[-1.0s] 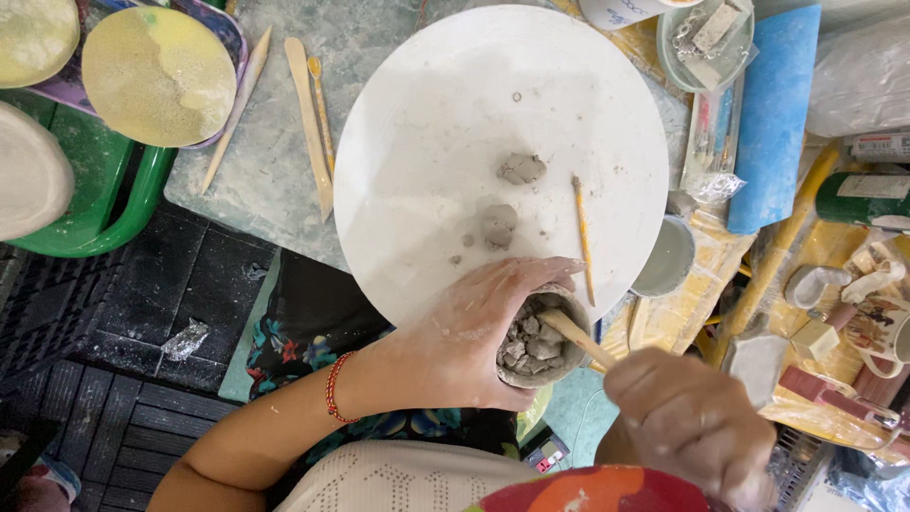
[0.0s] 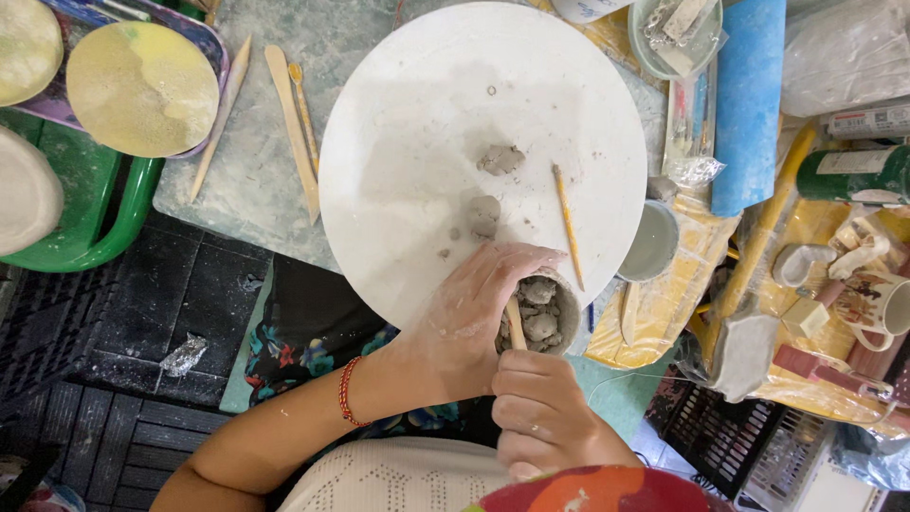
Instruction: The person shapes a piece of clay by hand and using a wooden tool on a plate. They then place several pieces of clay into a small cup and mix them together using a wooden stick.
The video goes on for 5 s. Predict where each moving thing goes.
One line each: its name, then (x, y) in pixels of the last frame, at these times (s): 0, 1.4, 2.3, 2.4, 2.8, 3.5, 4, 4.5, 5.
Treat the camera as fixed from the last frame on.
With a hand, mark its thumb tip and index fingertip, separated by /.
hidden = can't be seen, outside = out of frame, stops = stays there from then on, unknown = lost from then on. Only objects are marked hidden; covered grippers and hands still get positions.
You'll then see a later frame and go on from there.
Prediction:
wooden mixing stick: (516, 327) (534, 328) (534, 344) (530, 345) (530, 331) (524, 336) (507, 341) (557, 357) (528, 333)
left hand: (537, 348)/(553, 256) (545, 371)/(549, 269) (553, 383)/(555, 274) (550, 374)/(553, 274) (546, 381)/(550, 273) (551, 380)/(554, 271) (543, 352)/(552, 272) (552, 376)/(556, 271) (558, 382)/(557, 269)
right hand: (520, 445)/(541, 441) (533, 451)/(557, 438) (602, 473)/(582, 452) (576, 472)/(563, 451) (616, 418)/(590, 430) (610, 440)/(579, 446) (468, 452)/(486, 439) (749, 448)/(658, 462) (634, 432)/(594, 435)

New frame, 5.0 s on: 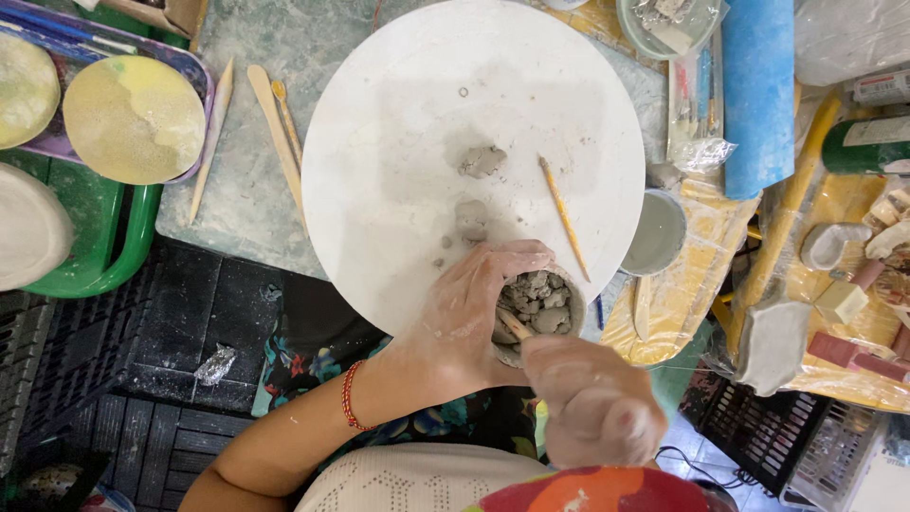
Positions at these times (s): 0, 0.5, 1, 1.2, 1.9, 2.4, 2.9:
wooden mixing stick: (516, 327) (508, 331) (579, 324) (550, 311) (576, 325) (545, 306) (603, 350)
left hand: (555, 374)/(539, 259) (537, 339)/(529, 258) (552, 365)/(534, 261) stops
right hand: (626, 423)/(593, 426) (528, 429)/(514, 441) (754, 366)/(745, 404) (726, 364)/(667, 389) (703, 429)/(649, 436) (630, 389)/(597, 407) (865, 432)/(748, 445)

